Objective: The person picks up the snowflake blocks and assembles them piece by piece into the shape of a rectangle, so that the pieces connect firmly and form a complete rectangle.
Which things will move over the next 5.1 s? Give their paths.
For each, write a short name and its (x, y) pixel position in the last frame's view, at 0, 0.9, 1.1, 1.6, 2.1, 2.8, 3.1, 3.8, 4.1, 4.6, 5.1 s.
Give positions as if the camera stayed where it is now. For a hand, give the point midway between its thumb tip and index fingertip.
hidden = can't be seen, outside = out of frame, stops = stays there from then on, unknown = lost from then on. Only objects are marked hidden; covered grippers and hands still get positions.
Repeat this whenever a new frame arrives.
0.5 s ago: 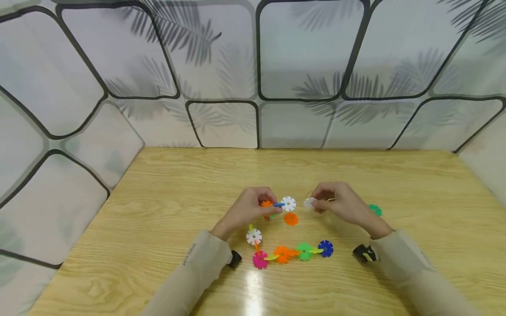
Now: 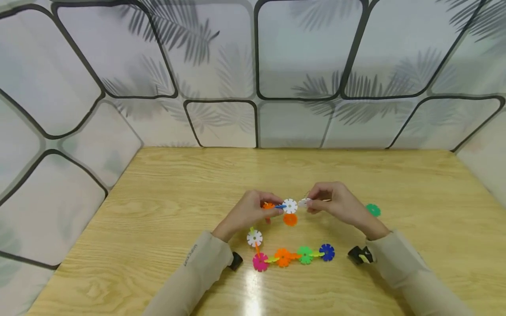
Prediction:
multicolored chain of snowflake blocks: (255, 238) (255, 238) (255, 239) (258, 242) (253, 246) (235, 250) (235, 250) (243, 240) (250, 239) stops
white snowflake block: (304, 203) (301, 204) (301, 205) (303, 204) (296, 207) (270, 202) (269, 201) (281, 198) (290, 198) (294, 199) (295, 202)
orange snowflake block: (290, 219) (290, 219) (290, 219) (290, 219) (290, 219) (289, 218) (290, 218) (304, 204) (309, 200) stops
left hand: (284, 208) (284, 212) (285, 212) (287, 207) (282, 210) (257, 210) (257, 205) (277, 201) (286, 201) (291, 203) (292, 205)
right hand: (307, 204) (305, 207) (305, 208) (305, 206) (317, 195) (290, 217) (291, 218) (303, 201) (309, 196) stops

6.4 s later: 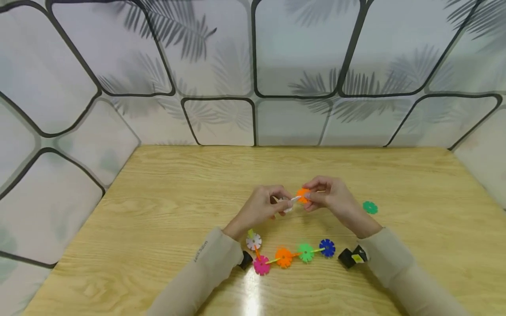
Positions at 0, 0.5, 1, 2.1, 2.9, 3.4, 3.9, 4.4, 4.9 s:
multicolored chain of snowflake blocks: (254, 241) (266, 269) (267, 282) (259, 289) (280, 263) (292, 250) (293, 253) stops
white snowflake block: (295, 198) (284, 206) (256, 214) (246, 221) (262, 202) (277, 191) stops
orange snowflake block: (304, 196) (290, 197) (257, 204) (246, 212) (261, 194) (276, 182) stops
light green snowflake block: (268, 211) (268, 211) (268, 211) (265, 210) (290, 184) (301, 180) (290, 183) stops
left hand: (292, 203) (282, 204) (259, 213) (246, 219) (263, 202) (277, 188) stops
right hand: (303, 193) (299, 188) (330, 177) (266, 206) (288, 183) (302, 180) (294, 183) (290, 185) (289, 188)

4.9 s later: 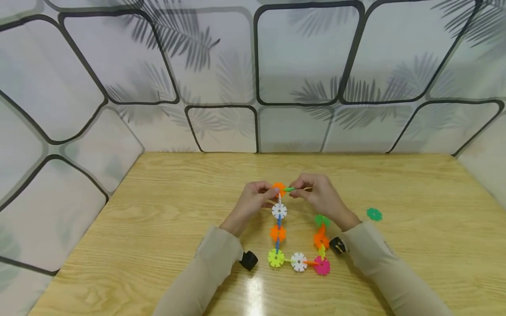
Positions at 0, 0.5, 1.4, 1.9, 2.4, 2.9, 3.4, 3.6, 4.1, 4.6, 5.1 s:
purple snowflake block: (351, 220) (351, 220) (351, 220) (352, 221) (351, 219) (352, 221) (349, 210) (346, 205) (327, 192) (310, 193) (303, 195)
right hand: (291, 194) (290, 196) (338, 193) (351, 215) (348, 219) (350, 222) (346, 207) (343, 202) (324, 188) (309, 189) (301, 192)

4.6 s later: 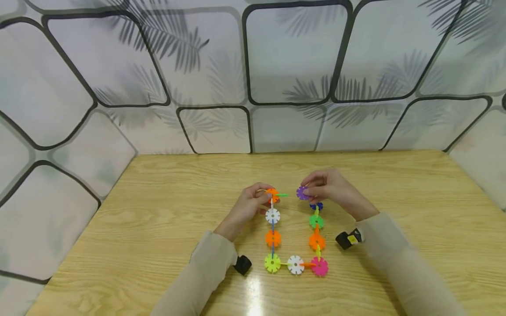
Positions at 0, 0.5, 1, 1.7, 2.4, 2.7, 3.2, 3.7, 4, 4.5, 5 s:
purple snowflake block: (304, 192) (297, 195) (293, 197) (292, 199) (291, 199) (291, 198) (293, 195) (291, 195) (294, 194) (291, 197) (289, 198)
left hand: (273, 192) (273, 192) (275, 196) (274, 197) (273, 198) (274, 198) (275, 197) (281, 193) (280, 197) stops
right hand: (302, 189) (295, 191) (292, 193) (291, 196) (290, 195) (291, 194) (291, 191) (289, 191) (290, 190) (288, 193) (287, 193)

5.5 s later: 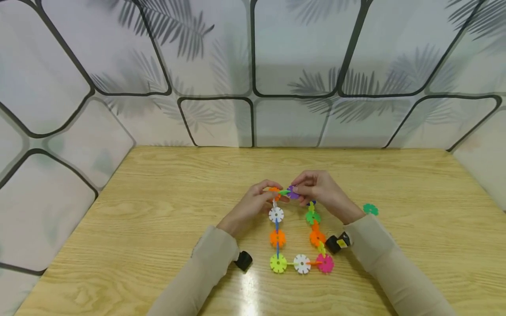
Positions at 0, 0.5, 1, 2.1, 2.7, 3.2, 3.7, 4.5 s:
teal green snowflake block: (371, 209) (371, 209) (371, 209) (371, 209) (371, 209) (371, 209) (370, 208) (325, 186)
right hand: (292, 188) (291, 188) (292, 188) (294, 183) (342, 178) (366, 199) (370, 209) (325, 186)

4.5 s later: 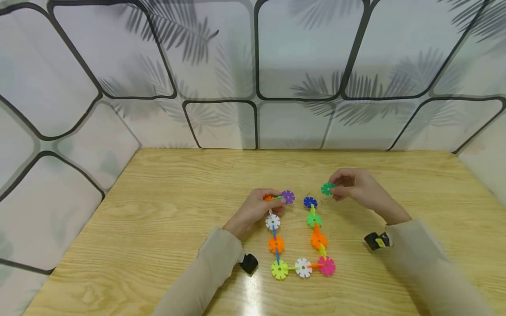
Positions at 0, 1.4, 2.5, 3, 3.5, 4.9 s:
teal green snowflake block: (328, 189) (301, 195) stops
right hand: (328, 188) (303, 195) (301, 197) (300, 195) (308, 195) (306, 194)

